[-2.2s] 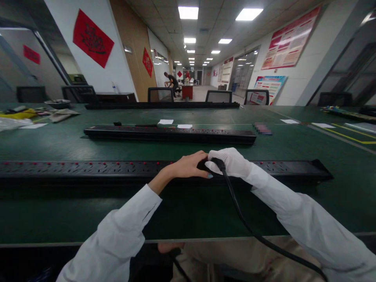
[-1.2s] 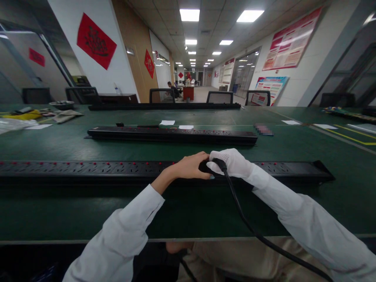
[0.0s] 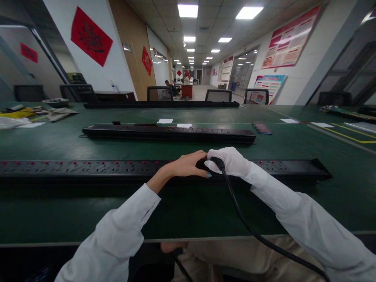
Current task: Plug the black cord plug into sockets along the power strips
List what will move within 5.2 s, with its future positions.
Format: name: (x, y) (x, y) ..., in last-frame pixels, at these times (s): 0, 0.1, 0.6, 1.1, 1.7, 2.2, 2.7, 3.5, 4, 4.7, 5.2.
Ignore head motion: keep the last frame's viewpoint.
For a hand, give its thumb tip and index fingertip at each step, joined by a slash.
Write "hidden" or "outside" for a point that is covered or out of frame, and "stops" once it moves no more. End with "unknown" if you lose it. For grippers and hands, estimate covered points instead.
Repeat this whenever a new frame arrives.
black plug with cord: (219, 163) (219, 162) (219, 163) (219, 162) (218, 163) (219, 163) (218, 163) (220, 163) (222, 161) (225, 156) (226, 157)
left hand: (210, 174)/(212, 161) (210, 174)/(213, 160) (210, 174)/(212, 161) (210, 173)/(213, 160) (210, 174)/(211, 161) (209, 173)/(212, 160) (210, 174)/(212, 160) (209, 177)/(212, 159) (209, 178)/(210, 153) (210, 179)/(210, 157) (211, 179)/(210, 158)
right hand: (209, 163)/(213, 162) (209, 162)/(213, 161) (208, 161)/(212, 162) (208, 162)/(212, 162) (208, 162)/(212, 162) (208, 162)/(212, 162) (208, 163)/(212, 162) (211, 162)/(213, 163) (213, 161)/(211, 160) (216, 160)/(220, 163) (218, 156)/(218, 160)

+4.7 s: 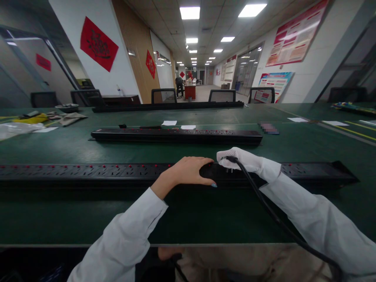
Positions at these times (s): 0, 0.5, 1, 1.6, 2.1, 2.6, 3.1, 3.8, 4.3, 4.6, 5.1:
black plug with cord: (231, 160) (232, 161) (227, 161) (216, 170) (225, 159) (225, 163) (217, 167) (217, 170) (215, 169) (216, 173) (218, 174)
left hand: (216, 184)/(215, 161) (217, 184)/(215, 162) (217, 183)/(213, 165) (216, 184)/(209, 171) (216, 184)/(214, 163) (216, 183)/(213, 164) (216, 183)/(211, 167) (216, 183)/(211, 168) (216, 184)/(209, 168) (214, 184)/(214, 158) (214, 187)/(212, 167)
right hand: (222, 164)/(226, 167) (223, 160)/(223, 163) (214, 160)/(216, 160) (207, 165)/(211, 164) (215, 158)/(220, 163) (215, 161)/(218, 164) (210, 163)/(213, 164) (209, 164)/(212, 165) (210, 168)/(209, 165) (207, 170)/(212, 168) (210, 170)/(213, 167)

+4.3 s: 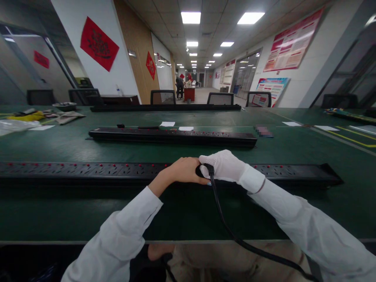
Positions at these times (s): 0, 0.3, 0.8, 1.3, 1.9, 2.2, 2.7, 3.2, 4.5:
black plug with cord: (210, 169) (211, 173) (212, 173) (221, 167) stops
left hand: (210, 183)/(204, 168) (209, 183)/(210, 159) (209, 186)/(208, 168) (211, 188)/(212, 165) stops
right hand: (206, 168)/(205, 166) (203, 169)/(207, 168) (205, 170)/(208, 167) (215, 167)/(218, 169) (214, 166)/(218, 168) stops

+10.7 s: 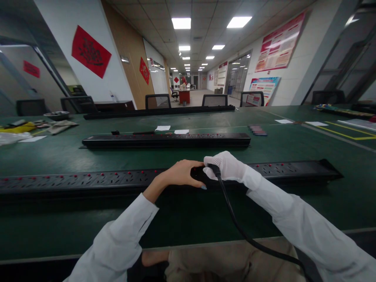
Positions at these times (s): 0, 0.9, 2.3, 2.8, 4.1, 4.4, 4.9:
black plug with cord: (216, 170) (216, 169) (215, 169) (216, 168) (226, 167) (223, 165) (213, 167)
right hand: (207, 169)/(210, 169) (207, 168)/(210, 169) (207, 168)/(211, 169) (209, 169)/(214, 170) (218, 163)/(219, 165) (213, 160)/(213, 162) (204, 164)/(207, 164)

